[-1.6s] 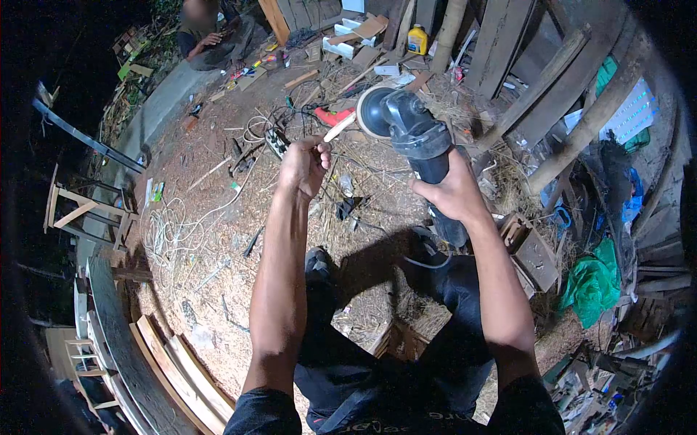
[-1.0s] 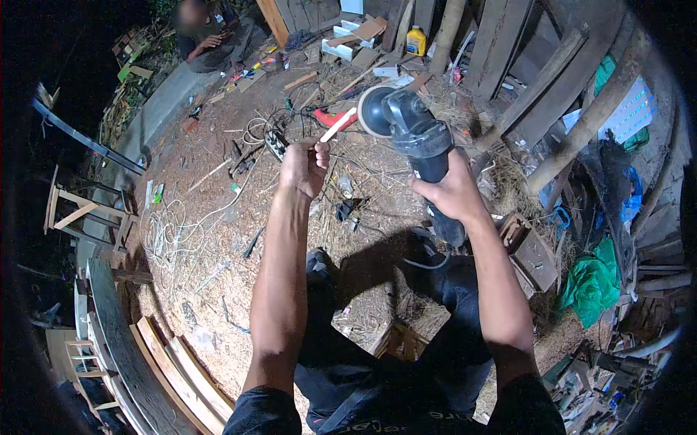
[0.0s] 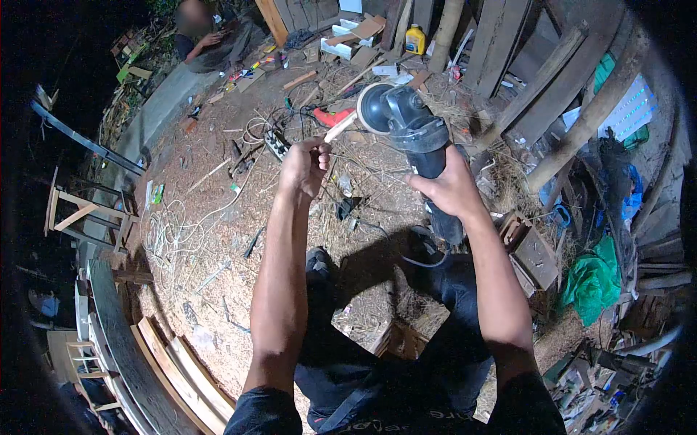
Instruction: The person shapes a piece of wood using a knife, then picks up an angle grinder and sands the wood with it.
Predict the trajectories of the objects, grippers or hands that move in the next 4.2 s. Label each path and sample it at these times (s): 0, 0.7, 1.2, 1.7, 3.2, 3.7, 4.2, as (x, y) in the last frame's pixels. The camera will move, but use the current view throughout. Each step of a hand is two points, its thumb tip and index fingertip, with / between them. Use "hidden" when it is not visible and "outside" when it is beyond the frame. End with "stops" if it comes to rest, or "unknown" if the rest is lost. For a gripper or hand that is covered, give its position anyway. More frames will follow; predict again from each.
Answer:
small carved pale wood piece: (340, 127) (307, 113) (304, 113) (310, 115) (317, 115) (325, 127) (327, 132)
left hand: (318, 138)/(322, 140) (312, 132)/(318, 126) (315, 129)/(316, 127) (319, 129)/(319, 121) (320, 120)/(324, 115) (315, 123)/(324, 113) (318, 128)/(329, 121)
right hand: (415, 178)/(428, 150) (416, 173)/(428, 152) (412, 175)/(425, 154) (413, 182)/(424, 162) (408, 185)/(415, 165) (409, 178)/(421, 162) (401, 176)/(414, 162)

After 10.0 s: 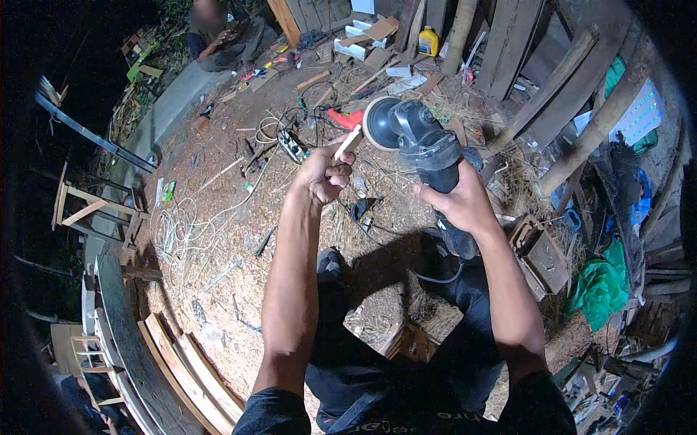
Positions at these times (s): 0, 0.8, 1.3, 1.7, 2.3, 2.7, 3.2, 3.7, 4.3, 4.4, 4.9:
small carved pale wood piece: (347, 142) (352, 145) (353, 147) (354, 146) (359, 150) (360, 151) (360, 149) (352, 140) stops
left hand: (344, 144)/(355, 135) (348, 146)/(359, 136) (349, 144)/(361, 134) (348, 144)/(360, 138) (351, 145)/(365, 141) (354, 146)/(366, 144) (353, 141)/(366, 139) (345, 141)/(355, 132) (346, 143)/(358, 133) stops

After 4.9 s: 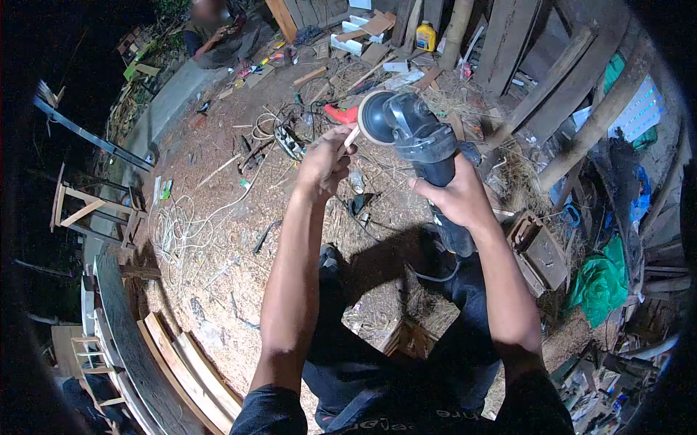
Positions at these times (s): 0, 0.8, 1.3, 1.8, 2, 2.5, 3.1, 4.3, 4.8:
black angle grinder: (428, 152) (442, 149) (435, 143) (419, 144) (418, 144) (418, 144) (422, 141) (427, 142) (439, 141)
small carved pale wood piece: (348, 140) (332, 120) (336, 118) (334, 125) (332, 126) (333, 125) (325, 123) (323, 126) (321, 109)
left hand: (342, 134)/(356, 128) (327, 121)/(329, 117) (335, 124)/(331, 122) (341, 130)/(328, 131) (339, 132)/(323, 134) (337, 130)/(324, 132) (330, 131)/(316, 133) (324, 132)/(310, 132) (313, 117)/(325, 106)
right hand: (417, 178)/(427, 154) (424, 172)/(437, 158) (419, 166)/(434, 154) (402, 168)/(417, 153) (400, 169)/(415, 156) (402, 167)/(416, 153) (404, 167)/(417, 150) (409, 166)/(424, 152) (421, 164)/(438, 149)

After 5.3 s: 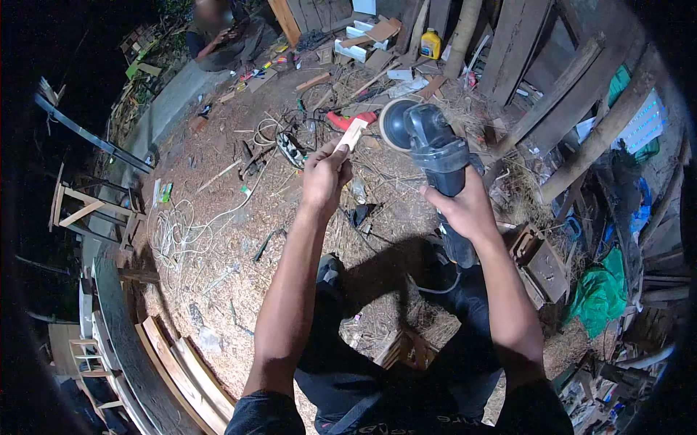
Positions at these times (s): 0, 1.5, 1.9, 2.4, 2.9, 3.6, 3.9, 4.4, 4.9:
black angle grinder: (441, 164) (432, 166) (430, 167) (431, 165) (429, 168) (432, 168) (430, 167) stops
left hand: (345, 146)/(353, 139) (338, 151)/(347, 139) (336, 151)/(347, 141) (337, 156)/(347, 144) (342, 150)/(352, 140) (333, 149)/(342, 137) stops
right hand: (427, 190)/(440, 169) (419, 191)/(433, 166) (418, 195)/(430, 167) (417, 191)/(433, 168) (418, 195)/(432, 171) (422, 195)/(434, 175) (417, 198)/(424, 177) (418, 195)/(425, 170) (416, 196)/(425, 169)

